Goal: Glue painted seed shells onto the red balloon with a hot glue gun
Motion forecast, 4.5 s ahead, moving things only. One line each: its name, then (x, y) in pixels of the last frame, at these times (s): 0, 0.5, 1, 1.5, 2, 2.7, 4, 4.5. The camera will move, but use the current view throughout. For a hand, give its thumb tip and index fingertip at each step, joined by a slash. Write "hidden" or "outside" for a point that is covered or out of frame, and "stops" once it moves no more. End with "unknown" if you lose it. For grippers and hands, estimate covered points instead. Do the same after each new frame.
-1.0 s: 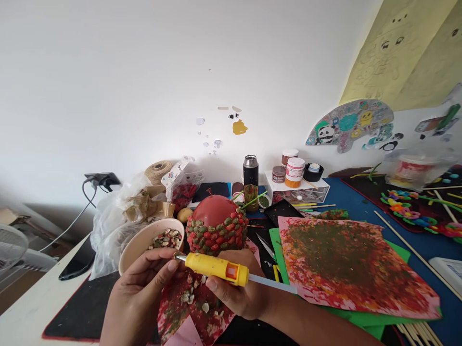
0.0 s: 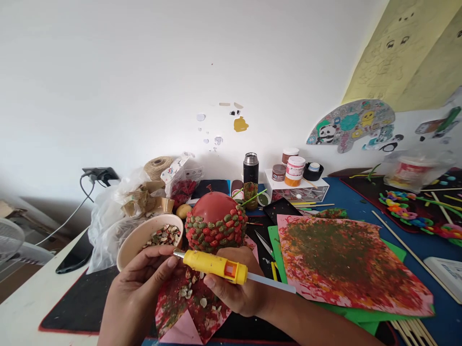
yellow hot glue gun: (214, 265) (215, 265) (214, 265) (214, 265) (212, 264) (212, 265) (216, 256) (216, 252)
painted seed shell: (175, 253) (176, 253) (176, 254) (175, 255) (172, 256) (173, 253) (188, 258) (201, 264)
left hand: (174, 254)/(169, 250) (174, 255)/(169, 251) (174, 255)/(169, 251) (172, 258)/(164, 253) (171, 259)/(165, 254) (172, 256)/(165, 252) (187, 261)/(181, 258) (201, 264)/(197, 262)
right hand: (202, 282)/(213, 287) (200, 282)/(210, 286) (200, 281)/(211, 286) (202, 280)/(212, 285) (203, 280)/(208, 283) (202, 280)/(212, 284) (200, 267)/(209, 275) (196, 266)/(197, 262)

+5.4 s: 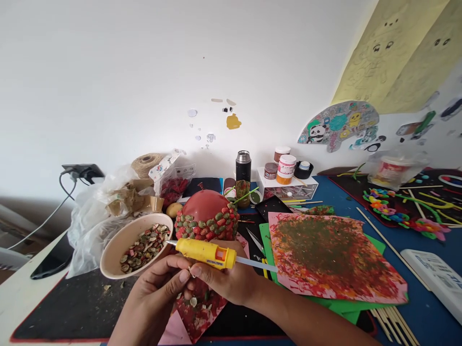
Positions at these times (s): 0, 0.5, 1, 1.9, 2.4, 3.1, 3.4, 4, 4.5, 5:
yellow hot glue gun: (206, 253) (204, 252) (202, 255) (208, 248) (171, 332) (173, 332) hidden hidden hidden (204, 283)
painted seed shell: (190, 270) (188, 272) (186, 279) (147, 268) (164, 220) (195, 217) (194, 216) (194, 218) (191, 216) hidden
left hand: (185, 270)/(183, 273) (185, 275)/(181, 278) (184, 277)/(178, 280) (139, 268)/(132, 266) (161, 222)/(156, 219) (190, 216)/(194, 219) (193, 215)/(193, 218) (188, 217)/(191, 218) (188, 216)/(187, 217) (144, 267)/(144, 263)
right hand: (182, 271)/(185, 265) (185, 275)/(185, 268) (184, 276)/(188, 271) (188, 265)/(200, 272) outside/(171, 321) outside/(159, 324) outside/(160, 327) (156, 342)/(160, 327) outside/(163, 327) (171, 303)/(192, 292)

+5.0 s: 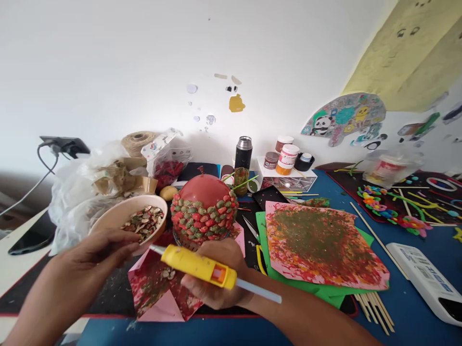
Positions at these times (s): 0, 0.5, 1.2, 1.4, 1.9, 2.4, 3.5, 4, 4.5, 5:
yellow hot glue gun: (199, 266) (204, 265) (199, 268) (198, 270) (192, 275) (189, 275) (190, 258) (197, 254) (205, 249) (199, 253)
left hand: (136, 248)/(136, 244) (165, 276)/(170, 270) (158, 270)/(162, 269) (161, 275)/(164, 274) (164, 274)/(160, 283) (166, 274)/(159, 283) (167, 284)/(170, 279) (190, 275)/(182, 275) (136, 257)/(138, 250) (156, 251)/(167, 241)
right hand: (164, 285)/(185, 274) (178, 277)/(187, 271) (177, 281)/(186, 273) (174, 284)/(186, 272) (175, 293)/(179, 274) (165, 299)/(179, 275) (166, 276)/(180, 270) unknown

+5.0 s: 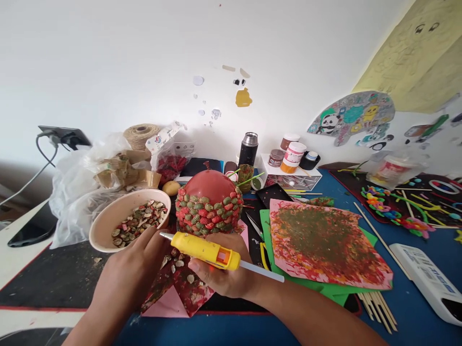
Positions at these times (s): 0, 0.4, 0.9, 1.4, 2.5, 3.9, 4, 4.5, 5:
yellow hot glue gun: (205, 251) (206, 242) (198, 248) (201, 239) (218, 228) (215, 223) stops
painted seed shell: hidden (184, 253) (185, 257) (186, 261) (162, 225) (193, 242) (195, 240) (194, 233) (194, 232)
left hand: (158, 246)/(170, 237) (180, 258)/(178, 250) (186, 274)/(176, 259) (183, 261)/(178, 253) (164, 230)/(156, 221) (193, 249)/(186, 237) (192, 246)/(184, 235) (195, 240)/(181, 232) (191, 239)/(184, 231)
right hand: (185, 268)/(190, 266) (185, 257)/(188, 262) (170, 275)/(167, 256) (175, 267)/(171, 247) (207, 241)/(206, 253) (196, 234)/(191, 231) (198, 231)/(192, 234) (194, 230)/(195, 230) (197, 231)/(195, 228)

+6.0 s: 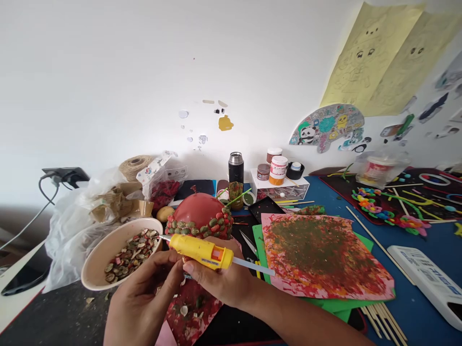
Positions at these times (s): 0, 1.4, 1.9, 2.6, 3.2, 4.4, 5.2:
yellow hot glue gun: (201, 251) (197, 259) (200, 254) (196, 259) (195, 266) (193, 267) (191, 274)
painted seed shell: (181, 259) (180, 270) hidden hidden hidden hidden hidden
left hand: (181, 264)/(174, 257) (178, 268)/(172, 274) (155, 261)/(150, 269) (149, 283)/(155, 280) (163, 300)/(163, 306) (179, 304)/(179, 313) (153, 291)/(157, 293)
right hand: (177, 266)/(177, 263) (175, 276)/(175, 277) (174, 270)/(191, 275) (179, 274)/(195, 279) (176, 279)/(191, 287) (174, 280)/(185, 290) (171, 286)/(191, 293)

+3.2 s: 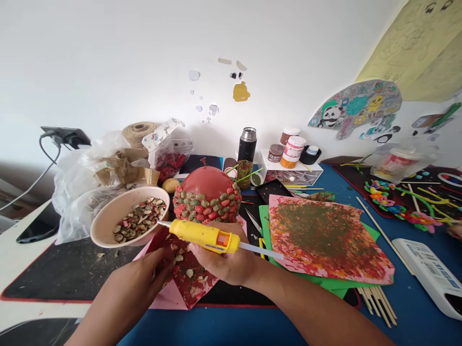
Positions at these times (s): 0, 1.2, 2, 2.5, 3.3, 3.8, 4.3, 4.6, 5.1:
yellow hot glue gun: (204, 236) (202, 238) (199, 243) (199, 244) (200, 245) (198, 249) (200, 248) (200, 248) (200, 240)
painted seed shell: hidden hidden hidden hidden hidden hidden (162, 247) (151, 247) (170, 247)
left hand: (168, 262)/(168, 267) (184, 267)/(184, 274) (159, 253)/(163, 256) (168, 247)/(169, 251) (197, 268)/(199, 275) (176, 256)/(172, 264) (162, 253)/(165, 245) (148, 249)/(150, 239) (168, 247)/(168, 240)
right hand: (186, 246)/(200, 255) (183, 247)/(193, 257) (180, 252)/(198, 260) (179, 254)/(193, 260) (181, 255)/(188, 258) (183, 257)/(189, 260) (182, 257)/(189, 261) (178, 259)/(191, 264) (179, 252)/(184, 252)

